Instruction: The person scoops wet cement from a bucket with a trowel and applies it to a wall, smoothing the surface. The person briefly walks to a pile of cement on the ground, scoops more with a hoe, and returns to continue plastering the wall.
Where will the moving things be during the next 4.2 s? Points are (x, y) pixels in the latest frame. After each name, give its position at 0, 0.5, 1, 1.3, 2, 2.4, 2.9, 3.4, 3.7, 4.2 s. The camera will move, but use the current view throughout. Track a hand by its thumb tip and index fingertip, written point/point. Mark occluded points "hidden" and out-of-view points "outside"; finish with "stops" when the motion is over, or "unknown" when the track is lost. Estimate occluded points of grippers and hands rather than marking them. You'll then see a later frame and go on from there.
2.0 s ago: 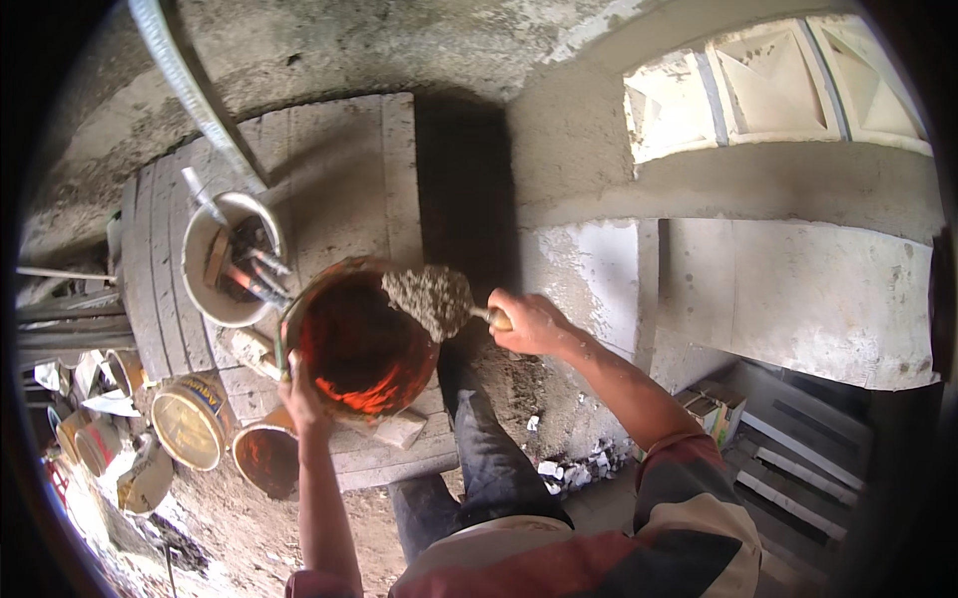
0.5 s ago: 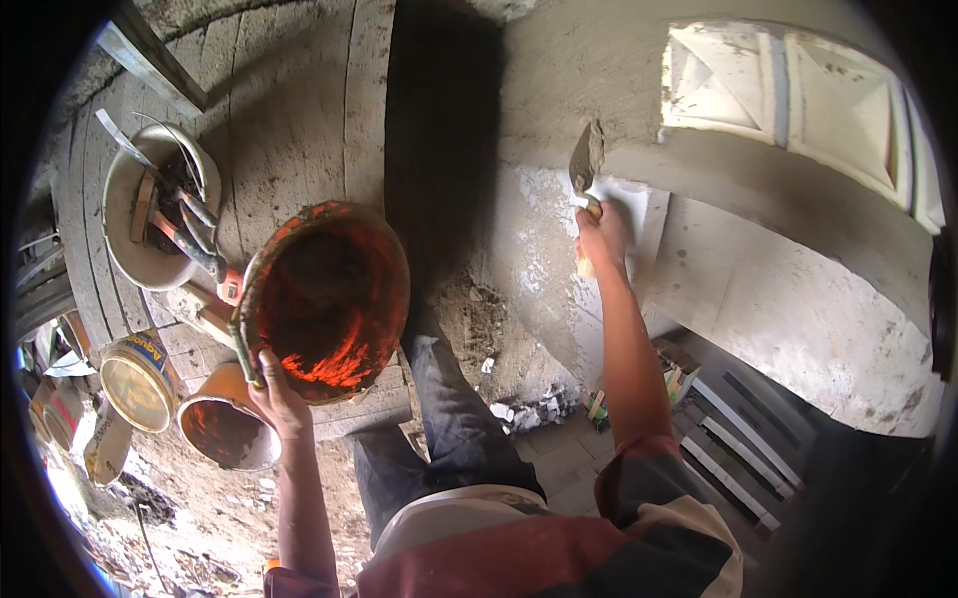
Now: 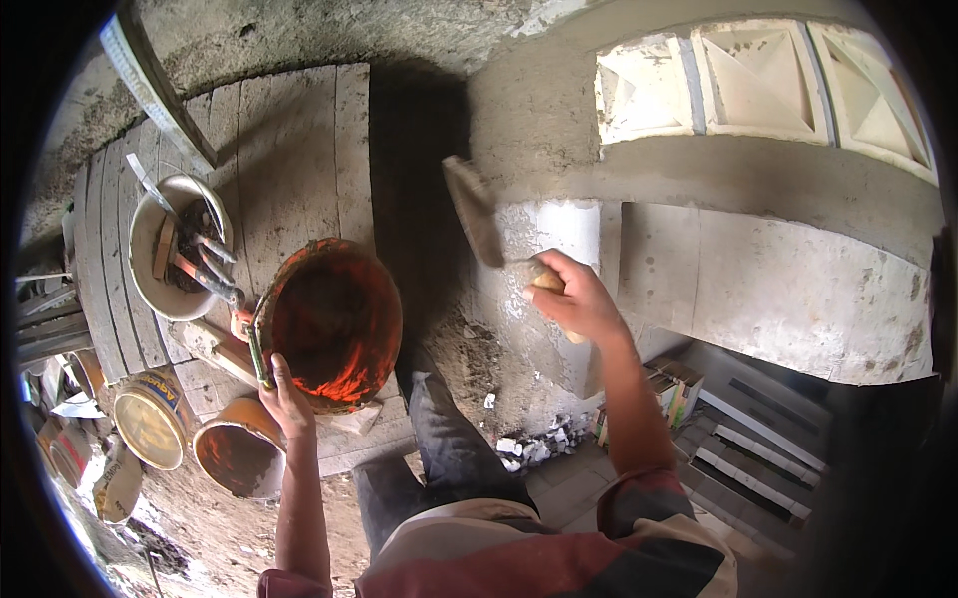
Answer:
wooden-handled trowel: (494, 247) (537, 253) (363, 366) (374, 330) (518, 242) (614, 267) (628, 224) (439, 238) (563, 209) (369, 325)
left hand: (275, 356)/(275, 349) (281, 341)/(280, 329) (295, 322)/(298, 308) (259, 332)/(270, 323) (271, 337)/(281, 328) (268, 345)/(280, 338) (275, 345)/(283, 336) (266, 349)/(278, 350) (269, 346)/(276, 337) (301, 315)/(299, 291)
right hand: (527, 293)/(529, 273) (553, 280)/(557, 268) (387, 382)/(378, 362) (417, 350)/(413, 333) (566, 287)/(543, 280) (613, 266)/(613, 270) (626, 248)/(631, 252) (484, 270)/(476, 252) (566, 234)/(567, 234) (388, 322)/(385, 313)

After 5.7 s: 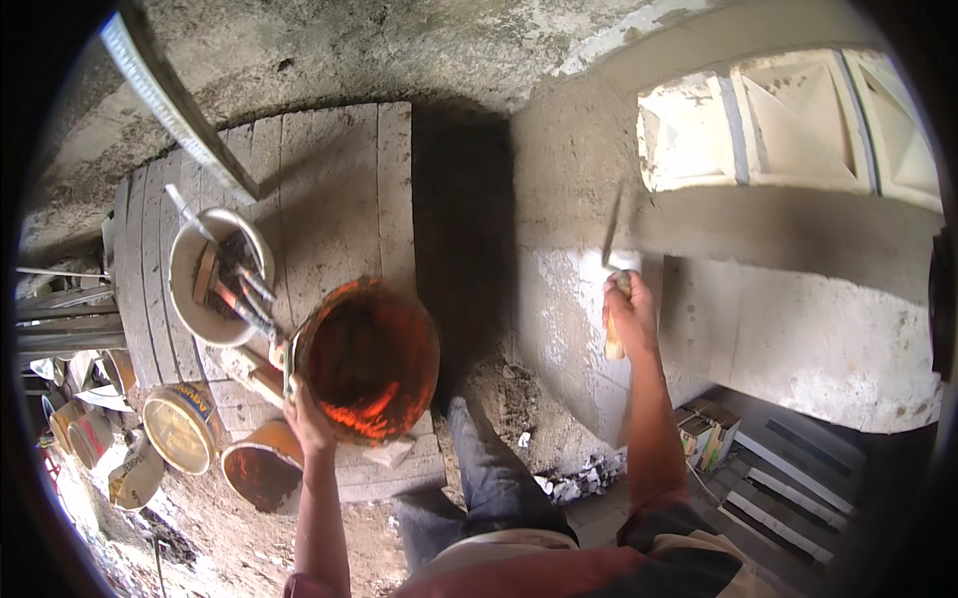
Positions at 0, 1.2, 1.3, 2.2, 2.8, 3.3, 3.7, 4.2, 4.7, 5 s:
wooden-handled trowel: (612, 254) (400, 341) (409, 347) (475, 188) (445, 323) (396, 360) (404, 355) (379, 255) (569, 234) (435, 325)
left hand: (295, 377)/(312, 383) (303, 348)/(304, 342) (307, 339)/(304, 328) (280, 414)/(294, 397) (351, 360)/(343, 335) (313, 360)/(323, 340) (297, 351)/(298, 334) (291, 383)/(312, 398) (307, 372)/(322, 392) (345, 347)/(347, 328)
right hand: (605, 282)/(606, 277) (446, 364)/(443, 355) (443, 360)/(442, 351) (497, 209)/(495, 209) (445, 318)/(446, 307) (426, 380)/(427, 369) (451, 377)/(449, 363) (449, 282)/(451, 263) (569, 248)/(575, 242) (438, 331)/(435, 316)

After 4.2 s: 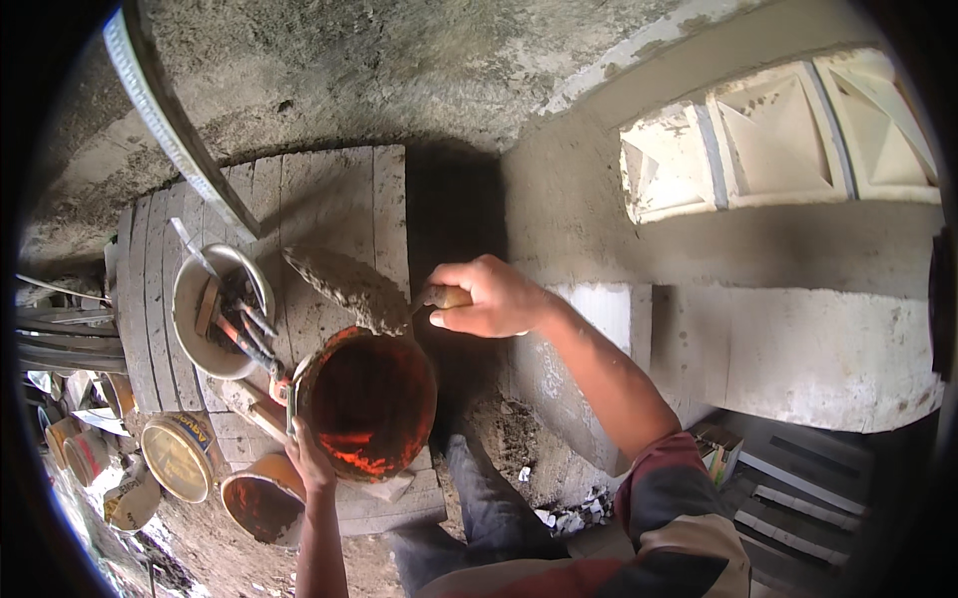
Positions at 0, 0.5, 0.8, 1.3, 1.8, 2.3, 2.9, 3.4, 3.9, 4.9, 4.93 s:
orange cement bucket: (362, 401) (368, 397) (377, 394) (363, 412) (371, 397) (334, 430) (330, 434) (375, 389) (364, 412) (321, 439) (321, 441)
wooden-handled trowel: (377, 296) (559, 271) (432, 362) (397, 400) (400, 398) (510, 251) (538, 219) (426, 369) (398, 411) (481, 306) (475, 308)
left hand: (293, 417)/(313, 433) (308, 407)/(322, 426) (345, 384)/(347, 366) (314, 400)/(327, 394) (298, 403)/(312, 395) (246, 457)/(261, 442) (244, 471)/(257, 445) (351, 382)/(350, 363) (318, 396)/(326, 386) (228, 450)/(233, 441) (226, 455)/(230, 444)
right hand: (444, 321)/(445, 303) (559, 284)/(564, 277) (435, 368)/(432, 353) (427, 421)/(429, 410) (439, 415)/(435, 406) (520, 279)/(527, 265) (531, 242)/(536, 246) (445, 373)/(437, 357) (428, 429)/(429, 416) (504, 328)/(508, 312) (500, 328)/(502, 315)

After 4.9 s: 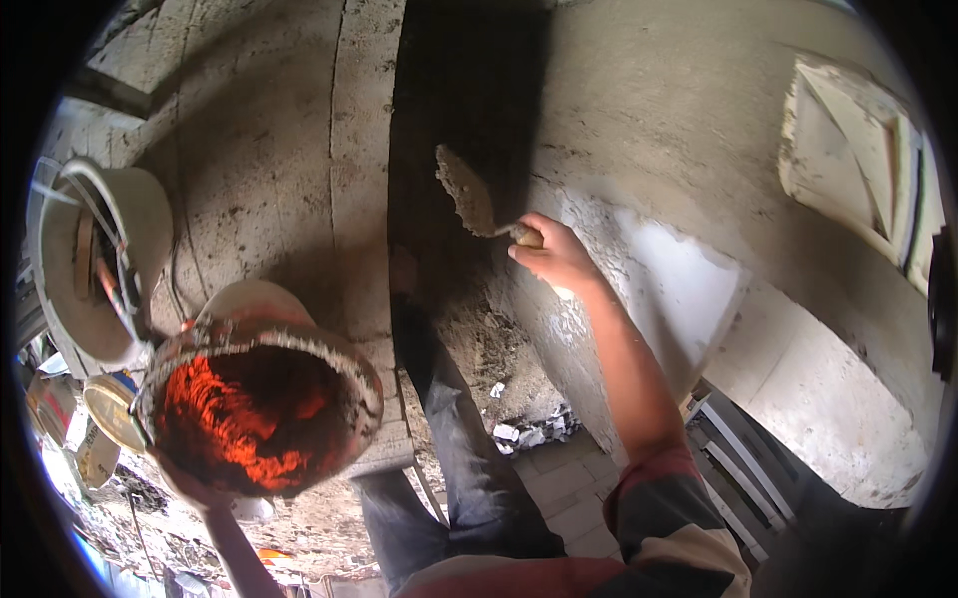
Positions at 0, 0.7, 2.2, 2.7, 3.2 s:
orange cement bucket: (257, 396) (259, 408) (268, 395) (319, 419) (308, 416)
wooden-handled trowel: (479, 212) (521, 209) (611, 164) (392, 326) (356, 370)
left hand: (151, 450)/(154, 424) (140, 456)/(158, 424) (151, 431)/(164, 410) (286, 401)/(282, 342) (227, 401)/(238, 360)
right hand: (515, 250)/(519, 229) (522, 235)/(533, 234) (591, 193)/(596, 192) (413, 343)/(412, 318) (401, 403)/(405, 391)

